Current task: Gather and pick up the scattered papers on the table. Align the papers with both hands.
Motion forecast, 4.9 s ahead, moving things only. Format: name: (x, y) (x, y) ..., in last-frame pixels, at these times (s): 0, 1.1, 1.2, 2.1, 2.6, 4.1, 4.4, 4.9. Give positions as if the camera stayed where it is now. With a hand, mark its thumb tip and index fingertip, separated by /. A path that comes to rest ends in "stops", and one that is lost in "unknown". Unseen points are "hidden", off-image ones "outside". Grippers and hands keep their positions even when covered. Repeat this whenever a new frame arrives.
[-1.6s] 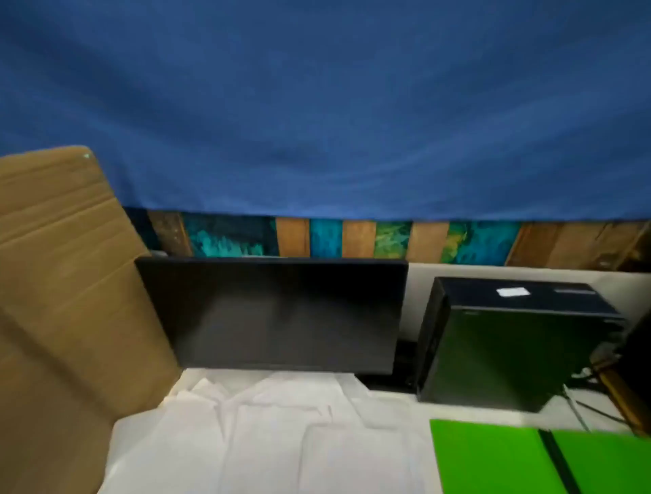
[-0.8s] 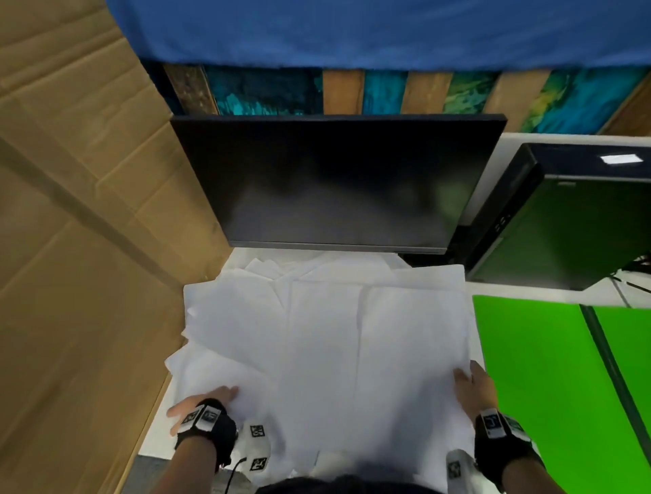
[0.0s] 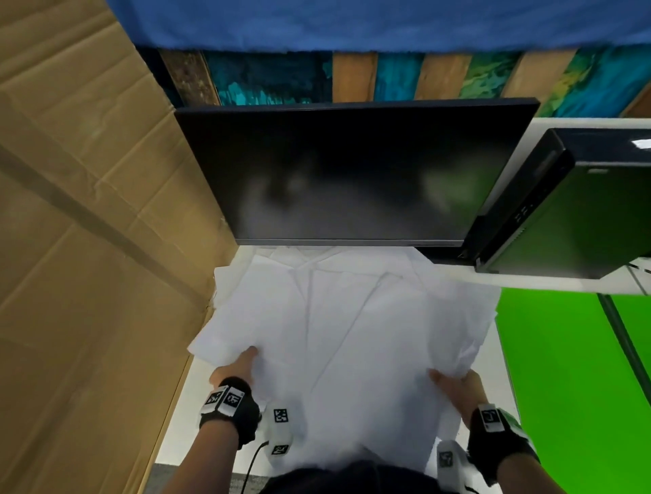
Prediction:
stack of white papers: (346, 354) (351, 356) (354, 355) (351, 354) (348, 352) (381, 363) (388, 325) (390, 246)
left hand: (260, 350)/(236, 376) (242, 330)/(245, 352) (254, 329)/(250, 352) (292, 354)/(281, 340) (312, 338)/(274, 333) (331, 379)/(324, 350) (340, 372)/(327, 336) (345, 276)/(335, 253)
right hand: (429, 374)/(441, 374) (415, 346)/(421, 345) (444, 336)/(449, 326) (429, 358)/(420, 359) (398, 351)/(409, 343) (435, 414)/(425, 378) (445, 375)/(449, 345) (455, 272)/(462, 267)

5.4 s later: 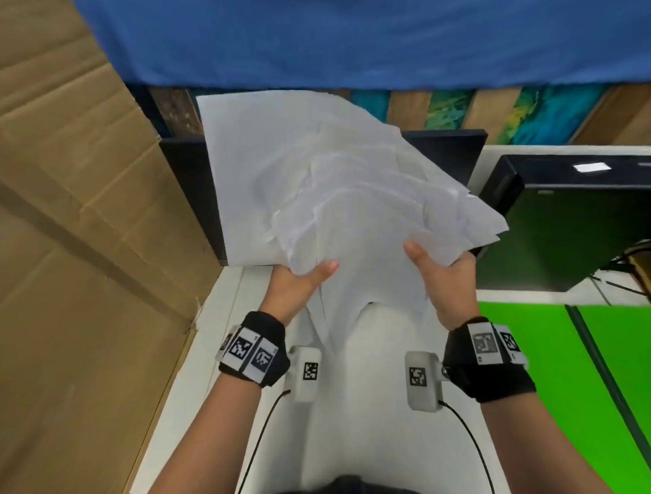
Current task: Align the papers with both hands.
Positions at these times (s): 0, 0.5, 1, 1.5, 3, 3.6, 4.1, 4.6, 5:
stack of white papers: (351, 209) (348, 255) (353, 259) (355, 260) (356, 280) (363, 296) (372, 288) stops
left hand: (335, 266)/(324, 246) (311, 289)/(298, 255) (314, 277)/(302, 251) (310, 273)/(302, 252) (304, 265)/(306, 254) (305, 250)/(300, 243) (292, 246)/(309, 244) (327, 301)/(313, 257) (293, 241)/(300, 257)
right hand: (407, 247)/(416, 239) (403, 269)/(412, 240) (443, 272)/(443, 267) (422, 295)/(418, 244) (393, 279)/(395, 235) (399, 303)/(406, 283) (412, 290)/(413, 265) (408, 287)/(407, 272) (405, 289)/(405, 269)

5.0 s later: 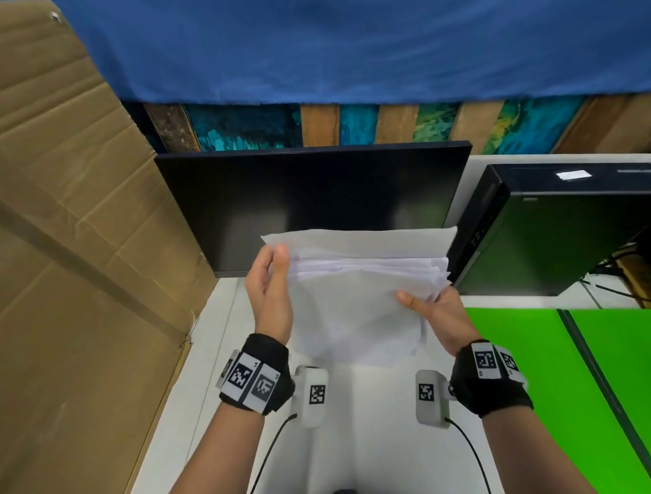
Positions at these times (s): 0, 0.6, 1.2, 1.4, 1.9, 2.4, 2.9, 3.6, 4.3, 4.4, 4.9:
stack of white papers: (361, 295) (357, 307) (352, 301) (359, 297) (369, 307) (370, 309) (347, 345) (345, 304) (342, 326) (345, 323) (344, 299)
left hand: (287, 252)/(293, 268) (280, 250)/(296, 247) (271, 250)/(281, 260) (293, 268)/(280, 230) (323, 340)/(318, 280) (325, 276)/(301, 228) (288, 281)/(280, 285) (292, 321)/(280, 297) (282, 325)/(274, 306) (282, 323)/(276, 305) (276, 295)/(274, 289)
right hand: (398, 296)/(397, 277) (388, 304)/(389, 286) (383, 290)/(382, 275) (395, 283)/(399, 271) (410, 282)/(417, 271) (409, 282)/(406, 275) (417, 323)/(434, 325) (398, 321)/(405, 306) (422, 296)/(419, 293) (423, 293)/(426, 289) (414, 301)/(410, 288)

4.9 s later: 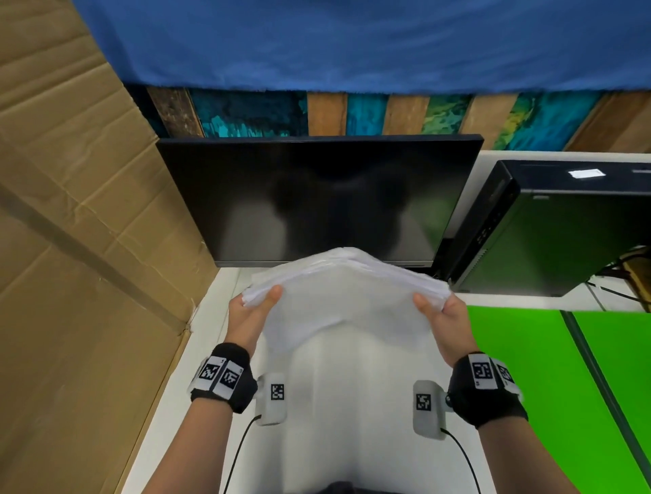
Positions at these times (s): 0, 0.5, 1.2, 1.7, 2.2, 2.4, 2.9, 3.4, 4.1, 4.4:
stack of white papers: (346, 293) (351, 310) (366, 319) (353, 315) (362, 297) (364, 307) (364, 304) (365, 309) stops
left hand: (277, 287)/(275, 281) (274, 280)/(264, 280) (311, 318)/(298, 301) (314, 278)/(308, 294) (327, 310)/(318, 268) (329, 308)/(324, 273) (327, 305)/(325, 267) (335, 284)/(312, 233) (330, 283)/(302, 237) (343, 283)/(336, 261)
right hand: (416, 297)/(413, 284) (417, 292)/(428, 283) (402, 313)/(400, 302) (419, 283)/(427, 282) (402, 292)/(405, 263) (411, 299)/(428, 268) (433, 316)/(436, 271) (429, 282)/(438, 250) (446, 271)/(448, 265) (401, 304)/(406, 285)

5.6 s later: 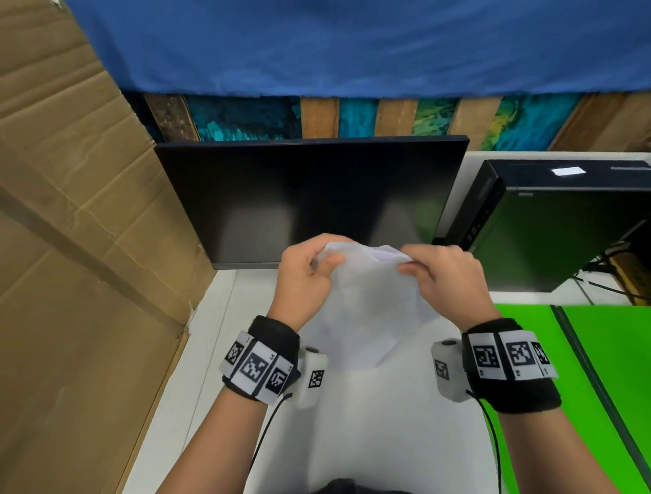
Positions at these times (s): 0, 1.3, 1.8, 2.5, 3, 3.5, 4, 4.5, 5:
stack of white papers: (366, 304) (353, 332) (365, 307) (346, 304) (352, 285) (355, 278) (356, 286) (350, 288) (357, 303)
left hand: (339, 257)/(356, 247) (289, 311)/(284, 302) (297, 281)/(287, 276) (321, 292)/(312, 267) (302, 271)/(288, 246) (310, 284)/(306, 251) (301, 251)/(295, 234) (292, 271)/(305, 265) (302, 303)/(309, 277)
right hand: (404, 262)/(415, 274) (421, 325)/(423, 325) (412, 282)/(402, 288) (382, 288)/(377, 277) (384, 280)/(390, 244) (392, 267)/(391, 252) (394, 271)/(394, 253) (386, 265)/(403, 227) (392, 285)/(395, 275)

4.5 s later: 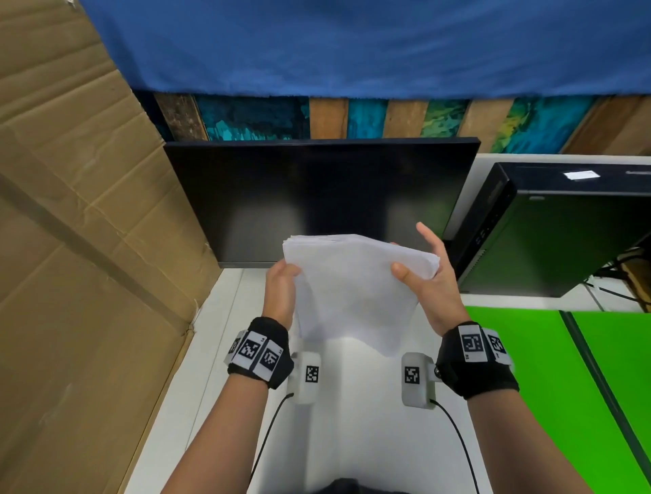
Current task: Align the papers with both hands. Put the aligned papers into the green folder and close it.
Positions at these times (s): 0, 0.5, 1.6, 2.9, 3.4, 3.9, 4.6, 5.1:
stack of white papers: (356, 290) (363, 305) (451, 365) (559, 387) (530, 389) (535, 394) outside hidden
green folder with dark spine: (582, 395) (582, 395) (582, 395) (509, 385) (543, 383) (583, 390) (594, 401) (568, 408)
left hand: (299, 272)/(311, 266) (308, 304)/(316, 278) (396, 334)/(401, 345) (430, 347)/(415, 339) (457, 334)/(454, 335) (517, 343)/(493, 327) (543, 343)/(540, 337) (491, 392)/(493, 389)
right hand: (393, 268)/(411, 230) (399, 288)/(402, 278) (476, 372)/(476, 365) (606, 395)/(605, 388) (570, 381)/(580, 383) (573, 376)/(599, 375) (620, 349)/(605, 348) (609, 401)/(609, 402)

